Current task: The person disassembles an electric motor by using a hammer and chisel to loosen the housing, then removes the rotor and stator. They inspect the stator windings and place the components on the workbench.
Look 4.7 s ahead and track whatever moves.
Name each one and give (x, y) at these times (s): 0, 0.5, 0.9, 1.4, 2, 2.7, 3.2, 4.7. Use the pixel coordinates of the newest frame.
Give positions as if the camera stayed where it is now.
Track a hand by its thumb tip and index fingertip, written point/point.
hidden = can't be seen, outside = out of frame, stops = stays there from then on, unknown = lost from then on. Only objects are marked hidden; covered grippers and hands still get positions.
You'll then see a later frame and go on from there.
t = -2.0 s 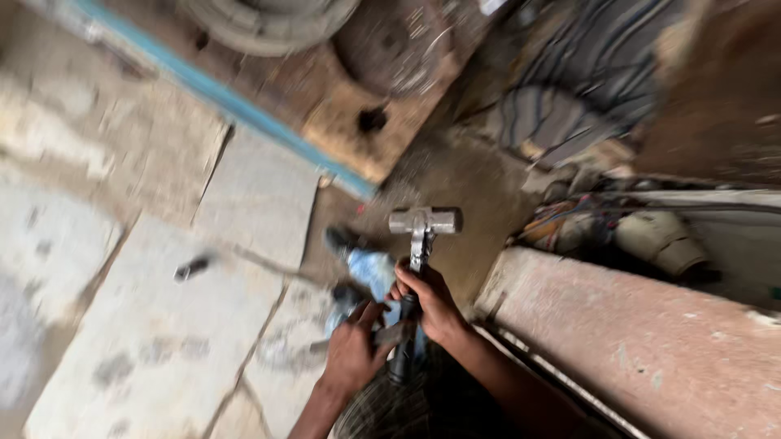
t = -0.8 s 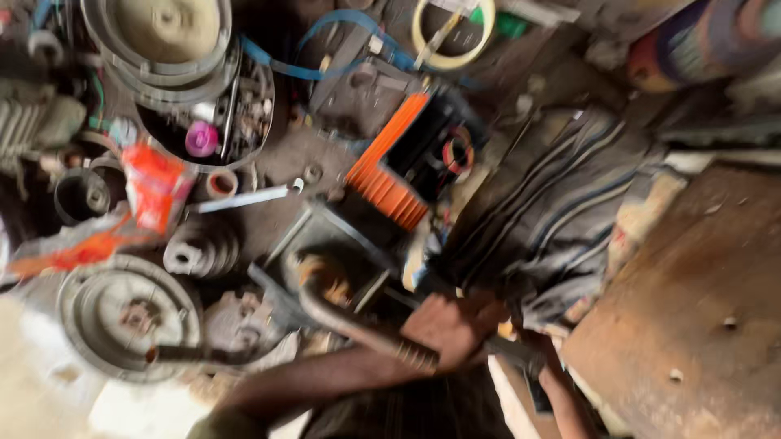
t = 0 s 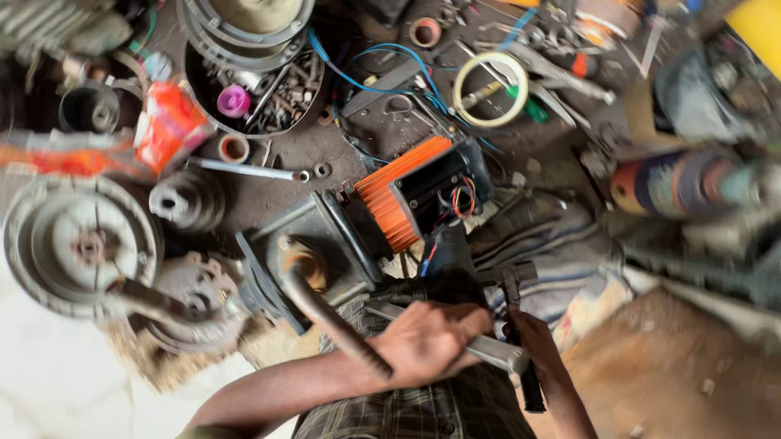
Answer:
steel sledge hammer with black grip: (514, 302) (624, 260) (623, 207) (663, 150) (579, 121) (653, 92) (610, 116) (700, 53)
long steel chisel: (449, 338) (595, 190) (440, 163) (450, 169) (450, 177) (444, 180) (451, 171) (435, 182)
left hand: (485, 358)/(477, 332) (645, 182)/(640, 151) (474, 138)/(464, 131) (470, 145)/(466, 138) (468, 155)/(464, 159) (462, 147)/(455, 157) (470, 146)/(462, 146) (453, 146)/(446, 156)
right hand: (512, 311)/(503, 325) (602, 244)/(603, 263) (635, 217)/(633, 237) (685, 161)/(650, 189) (599, 132)/(585, 164) (675, 99)/(650, 144) (632, 121)/(611, 159) (725, 28)/(701, 82)

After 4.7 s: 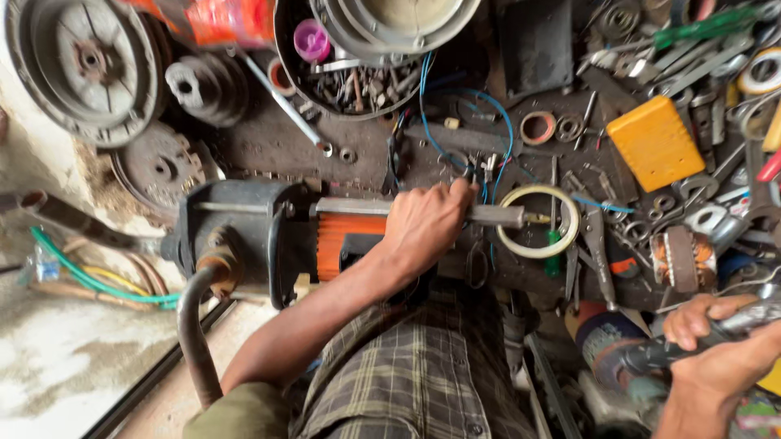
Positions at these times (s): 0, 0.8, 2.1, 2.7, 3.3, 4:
steel sledge hammer with black grip: (744, 320) (606, 256) (699, 246) (605, 265) (560, 333) (540, 345)
long steel chisel: (420, 211) (425, 224) (397, 196) (490, 404) (417, 385) (405, 296)
left hand: (469, 196)/(454, 196) (457, 213)/(449, 196) (432, 184)/(428, 182) (577, 431)/(519, 400) outside/(448, 393) (446, 319)/(446, 312)
right hand: outside/(712, 335) (639, 275)/(593, 293) (711, 269)/(643, 289) (619, 296)/(589, 309) (557, 361)/(533, 360) (527, 366)/(510, 357)

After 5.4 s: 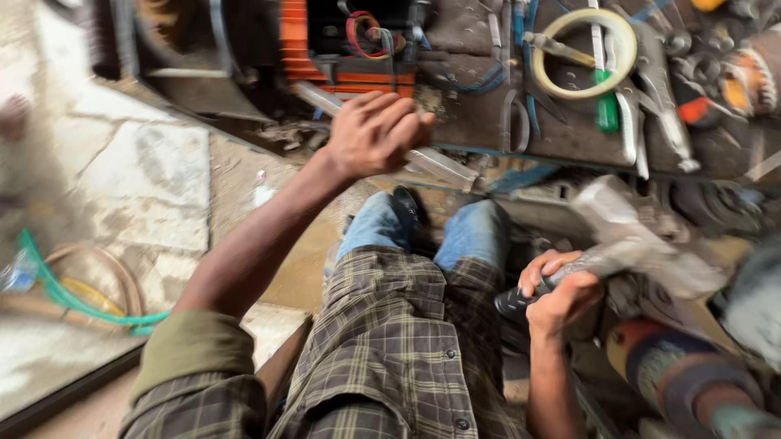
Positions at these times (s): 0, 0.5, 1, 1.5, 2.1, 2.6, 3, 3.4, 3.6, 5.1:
steel sledge hammer with black grip: (610, 256) (575, 267) (586, 244) (587, 267) (583, 269) (595, 272) (581, 256) (609, 212) (652, 117) (546, 29)
long steel chisel: (384, 137) (371, 141) (367, 151) (365, 150) (360, 139) (354, 151) (331, 194) (184, 183) (193, 179) outside
orange and grey pump motor with pipes: (262, 43) (262, 43) (262, 43) (262, 43) (262, 43) (262, 43) (262, 43) (262, 43) (262, 43) (243, 119)
left hand: (420, 127)/(398, 136) (422, 136)/(415, 126) (407, 152)/(404, 138) (411, 150)/(404, 145) (407, 136)/(388, 136) (397, 145)/(386, 132) (369, 177)/(341, 190) (184, 144)/(180, 179) (195, 150)/(190, 184) (54, 173)/(21, 160)
right hand: (583, 290)/(546, 280) (549, 293)/(528, 279) (554, 269)/(537, 268) (568, 297)/(528, 280) (522, 284)/(507, 284) (563, 303)/(526, 285) (542, 284)/(528, 289) (554, 231)/(554, 265) (592, 124)/(641, 146) (398, 143)/(400, 101)

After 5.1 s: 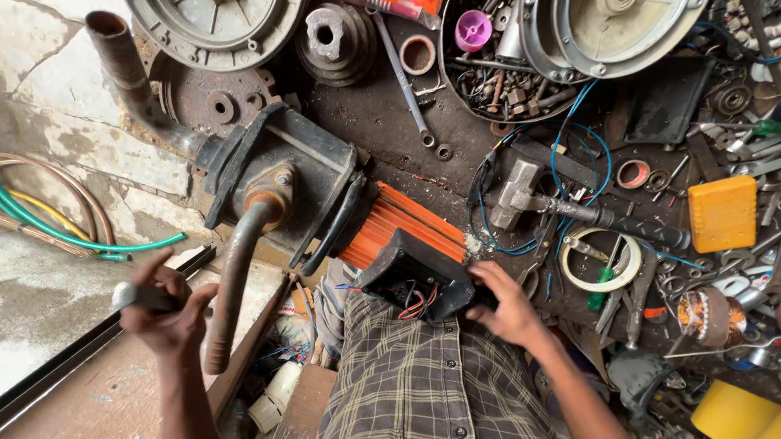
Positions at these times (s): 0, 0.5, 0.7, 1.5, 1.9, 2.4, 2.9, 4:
steel sledge hammer with black grip: (559, 206) (559, 206) (559, 206) (559, 206) (559, 206) (559, 206) (576, 204) (623, 286)
long steel chisel: (153, 298) (237, 273) (266, 254) (314, 133) (364, 54) (323, 57) hidden (434, 326)
orange and grey pump motor with pipes: (344, 217) (362, 218) (366, 207) (383, 215) (411, 193) (403, 174) (407, 178) (373, 187)
left hand: (215, 282)/(178, 259) (316, 268)/(282, 228) (324, 238)/(289, 210) (372, 104)/(338, 115) (433, 24)/(404, 18) outside (358, 15)/(336, 29) (451, 346)/(463, 355)
right hand: (467, 307)/(475, 271) (447, 310)/(460, 289) (447, 294)/(467, 277) (506, 278)/(517, 270) (554, 265)/(567, 254) (568, 260)/(588, 246) (575, 238)/(600, 221) (634, 341)/(582, 336)

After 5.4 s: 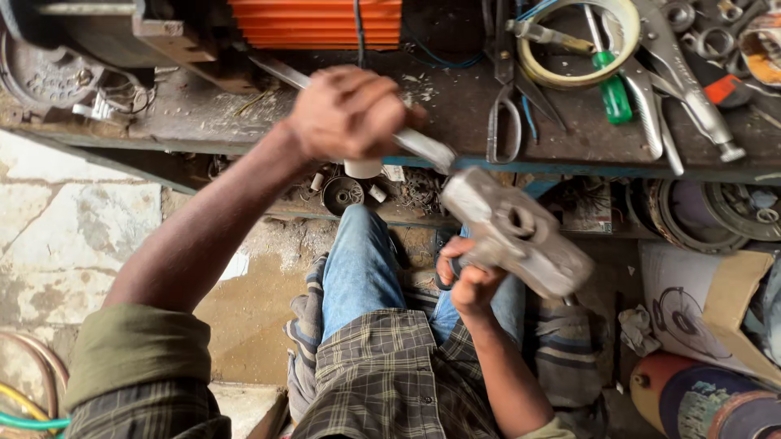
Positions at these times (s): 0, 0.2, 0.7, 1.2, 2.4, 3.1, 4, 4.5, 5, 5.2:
steel sledge hammer with black grip: (498, 244) (481, 238) (528, 248) (520, 254) (596, 236) (632, 336) (518, 228) (497, 227) (603, 278) (510, 277)
long steel chisel: (354, 110) (346, 107) (339, 122) (359, 117) (334, 86) (345, 101) (337, 90) (336, 97) (328, 95) (340, 109)
left hand: (408, 105)/(394, 101) (402, 109)/(382, 113) (402, 137)/(392, 136) (429, 138)/(401, 127) (395, 92)/(383, 91) (397, 105)/(402, 95) (388, 103)/(387, 96) (388, 107)/(375, 105) (381, 95)/(374, 94) (392, 123)/(379, 110)
right hand: (476, 277)/(451, 249) (474, 269)/(453, 257) (507, 280)/(479, 259) (491, 282)/(468, 248) (563, 274)/(507, 248) (591, 310)/(535, 268) (491, 264)/(460, 242) (475, 263)/(450, 239) (531, 281)/(492, 257) (493, 270)/(464, 249)

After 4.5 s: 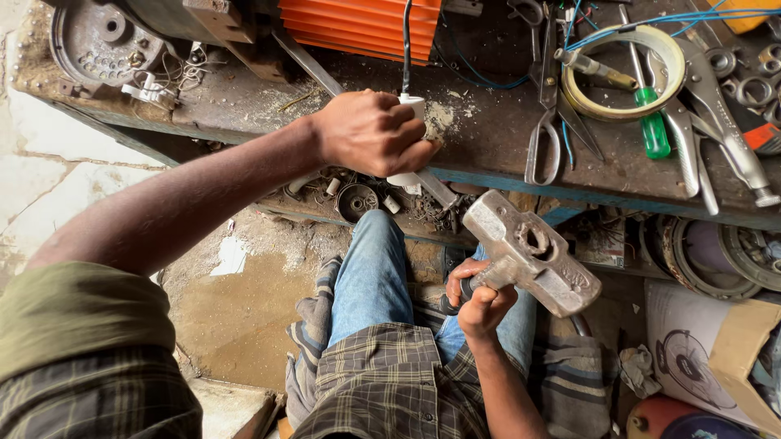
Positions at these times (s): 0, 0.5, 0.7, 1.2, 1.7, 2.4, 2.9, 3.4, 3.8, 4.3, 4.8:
steel sledge hammer with black grip: (510, 266) (612, 331) (518, 317) (567, 267) (701, 106) outside stops
long steel chisel: (366, 119) (360, 116) (369, 132) (362, 125) (354, 231) (410, 108) (613, 10) outside stops
orange and grey pump motor with pipes: (262, 24) (262, 24) (262, 24) (262, 24) (262, 24) (262, 24) (262, 24) (262, 24) (269, 36) outside outside
left hand: (424, 136)/(412, 133) (420, 125)/(414, 123) (426, 152)/(416, 138) (416, 144)/(405, 139) (354, 125)/(309, 150) outside outside outside outside outside outside
right hand: (489, 297)/(463, 271) (543, 323)/(504, 295) (505, 307)/(476, 282) (539, 297)/(502, 282) (704, 169)/(763, 161) outside outside (485, 63)/(492, 47) (482, 125)/(484, 126) outside (290, 60)/outside

